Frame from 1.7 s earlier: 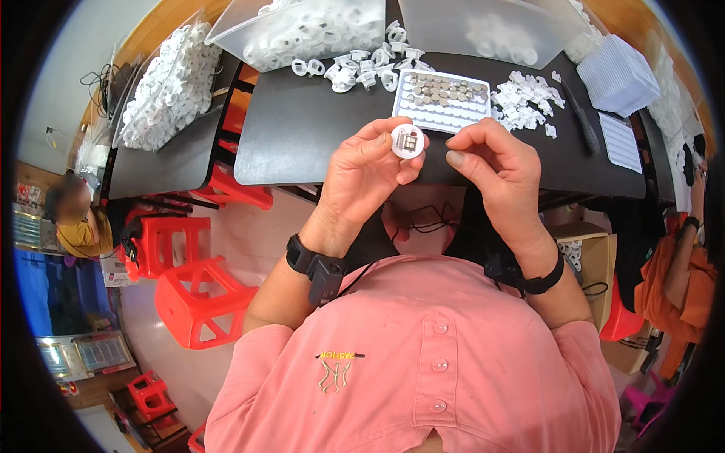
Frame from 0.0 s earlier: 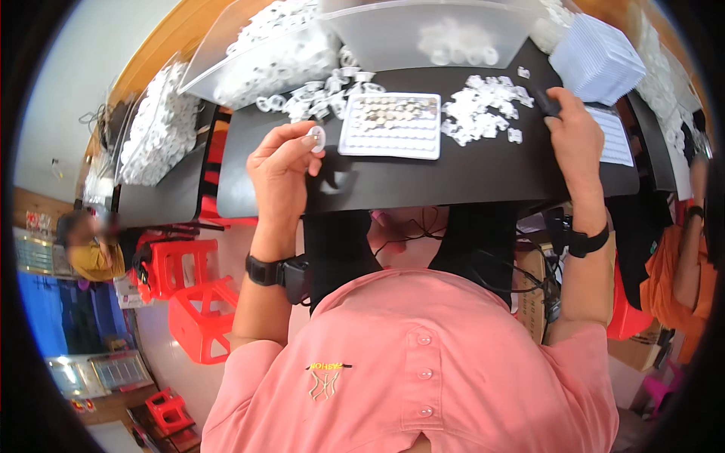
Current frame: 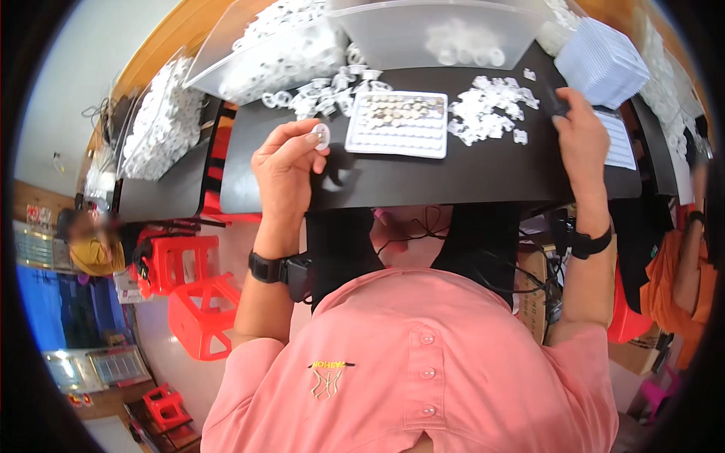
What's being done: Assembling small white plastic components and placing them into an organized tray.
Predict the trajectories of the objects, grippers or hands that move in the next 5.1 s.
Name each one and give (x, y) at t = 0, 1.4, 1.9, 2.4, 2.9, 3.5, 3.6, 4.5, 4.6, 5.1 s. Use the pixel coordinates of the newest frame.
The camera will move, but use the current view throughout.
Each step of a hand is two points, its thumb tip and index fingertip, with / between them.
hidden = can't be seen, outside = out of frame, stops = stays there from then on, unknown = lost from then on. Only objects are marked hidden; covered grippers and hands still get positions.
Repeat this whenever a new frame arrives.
round white plastic battery holder: (322, 136) (312, 144) (308, 141) (307, 142) (315, 141) (323, 140) (314, 133) (312, 127) (303, 124) (319, 155)
black-handled screwdriver: (557, 104) (342, 178) (344, 173) (346, 171) (391, 175) (554, 95) (551, 96) (536, 90) stops
left hand: (310, 136)/(314, 123) (296, 143)/(309, 129) (291, 139)/(307, 128) (295, 142)/(302, 130) (321, 149)/(318, 139) (321, 135)/(319, 131) (310, 132)/(307, 128) (311, 113)/(309, 114) (299, 113)/(297, 116) (319, 140)/(317, 142)
right hand: (559, 115)/(563, 98) (357, 194)/(350, 166) (352, 190)/(346, 163) (347, 189)/(344, 162) (395, 198)/(390, 165) (551, 103)/(559, 80) (553, 107)/(561, 87) (564, 105)/(570, 99) stops

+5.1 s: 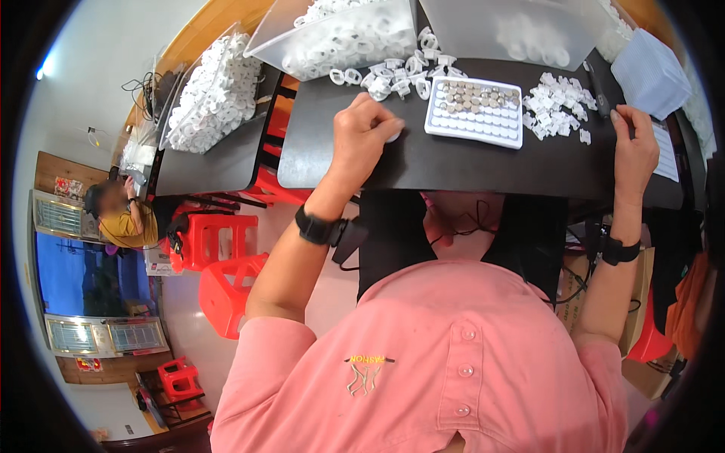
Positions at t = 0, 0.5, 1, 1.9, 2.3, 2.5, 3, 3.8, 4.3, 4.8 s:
round white plastic battery holder: (394, 134) (380, 111) (386, 118) (373, 131) (365, 120) (366, 121) (361, 97) (380, 127) (363, 111) (382, 129)
left hand: (395, 119)/(393, 120) (383, 97)/(376, 103) (366, 114)/(381, 98) (360, 131)/(375, 135) (355, 126)/(373, 127) (354, 124)/(372, 125) (393, 151)/(327, 102) (394, 149)/(324, 99) (399, 158)/(331, 98) (398, 157)/(339, 105)
right hand: (619, 110)/(622, 107) (618, 111)/(621, 108) (492, 135)/(494, 118) (382, 146)/(381, 136) (375, 129)/(375, 121) (373, 121)/(376, 114) (374, 99)/(370, 95) (385, 123)/(387, 119) (369, 112)/(377, 105) (386, 128)/(390, 117)

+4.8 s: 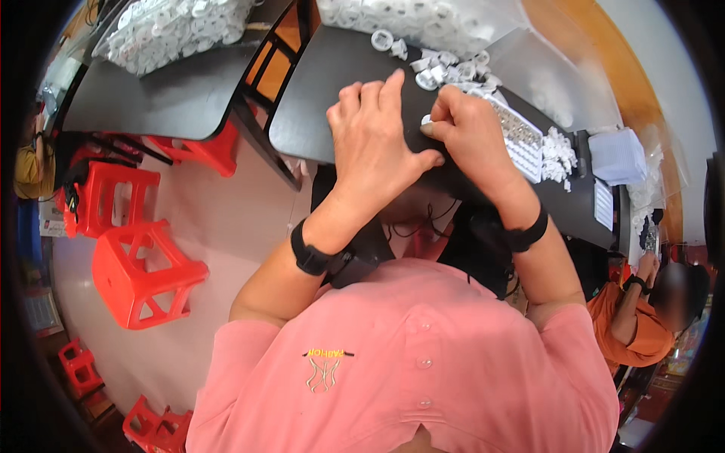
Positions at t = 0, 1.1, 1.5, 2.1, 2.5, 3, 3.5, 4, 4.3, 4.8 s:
round white plastic battery holder: (427, 122) (496, 131) (502, 129) (520, 135) (504, 125) (498, 115) (498, 123) (492, 121) (499, 113) (493, 122)
left hand: (430, 157)/(401, 77) (491, 125)/(488, 120) (500, 126)/(502, 117) (517, 132)/(520, 127) (499, 122)/(503, 114) (495, 113)/(496, 105) (492, 119)/(497, 112) stops
right hand: (433, 123)/(444, 115) (514, 120)/(506, 125) (518, 125)/(516, 125) (534, 137)/(539, 134) (517, 124)/(520, 120) (512, 113)/(512, 109) (508, 125)/(516, 120) (505, 118)/(505, 111) (513, 106)/(502, 111) (508, 124)/(506, 118)

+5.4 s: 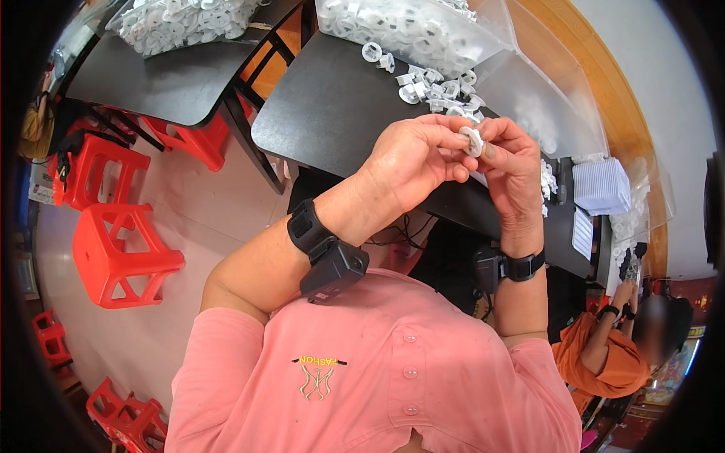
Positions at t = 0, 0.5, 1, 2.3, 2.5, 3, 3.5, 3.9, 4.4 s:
round white plastic battery holder: (471, 140) (461, 138) (462, 132) (454, 137) (479, 130) (425, 143) (429, 146) (424, 145) (421, 146)
left hand: (460, 137)/(469, 129) (452, 141)/(462, 128) (453, 130)/(460, 121) (442, 139)/(452, 125) (431, 110)/(451, 109) (413, 90)/(461, 103) (424, 96)/(465, 103) (436, 105)/(466, 100) (431, 108)/(465, 103)
right hand: (482, 147)/(485, 135) (474, 141)/(475, 132) (475, 132)/(473, 127) (467, 139)/(472, 130) (474, 142)/(484, 137) (469, 143)/(476, 139) (433, 145)/(434, 135) (438, 155)/(442, 148) (431, 158)/(436, 145)

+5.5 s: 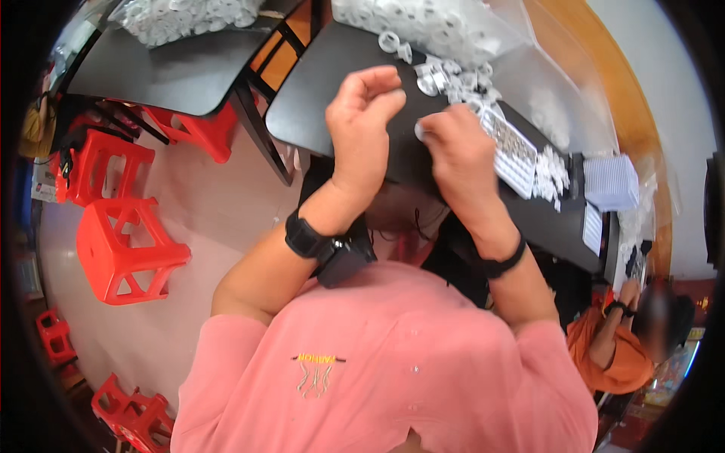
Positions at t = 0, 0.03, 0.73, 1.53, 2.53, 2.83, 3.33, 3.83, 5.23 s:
round white plastic battery holder: (421, 130) (437, 115) (473, 116) (503, 133) (537, 150) (535, 165) (502, 150) (470, 137) (475, 125)
black-handled screwdriver: (574, 181) (574, 181) (574, 181) (574, 181) (574, 181) (574, 181) (574, 181) (568, 170) (492, 148)
left hand: (397, 83)/(394, 61) (398, 79)/(395, 57) (400, 111)/(398, 89) (496, 152)/(502, 141) (529, 162)/(529, 155) (546, 168)/(547, 159) (526, 165)/(518, 163) (472, 115)/(465, 121) (471, 111)/(478, 109)
right hand: (460, 117)/(454, 106) (455, 117)/(448, 107) (484, 129)/(486, 116) (516, 133)/(503, 122) (551, 154)/(539, 142) (548, 156)/(536, 144) (529, 156)/(522, 155) (566, 175)/(575, 166) (495, 160)/(496, 164)

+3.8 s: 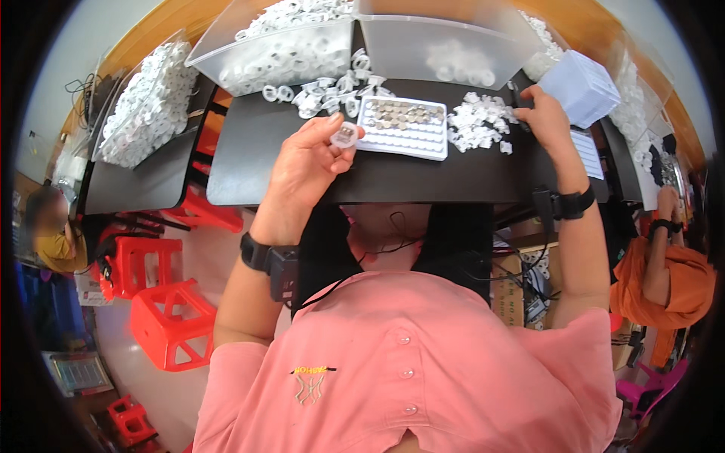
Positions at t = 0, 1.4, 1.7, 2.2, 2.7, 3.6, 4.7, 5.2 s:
round white plastic battery holder: (344, 135) (336, 124) (335, 122) (330, 116) (321, 122) (318, 121) (297, 120) (295, 133)
black-handled screwdriver: (520, 105) (369, 132) (368, 133) (357, 124) (344, 128) (333, 123) hidden hidden
left hand: (331, 117)/(335, 124) (322, 116)/(336, 109) (321, 114)/(334, 106) (325, 111)/(333, 101) (323, 123)/(327, 113) (311, 116)/(318, 105) (300, 127)/(298, 116) (301, 138)/(299, 128)
right hand: (518, 111)/(526, 97) (371, 142)/(382, 143) (368, 144)/(382, 147) (358, 133)/(369, 137) (362, 142)/(361, 143) (347, 141)/(346, 142) (458, 112)/(465, 109) (449, 157)/(438, 126)

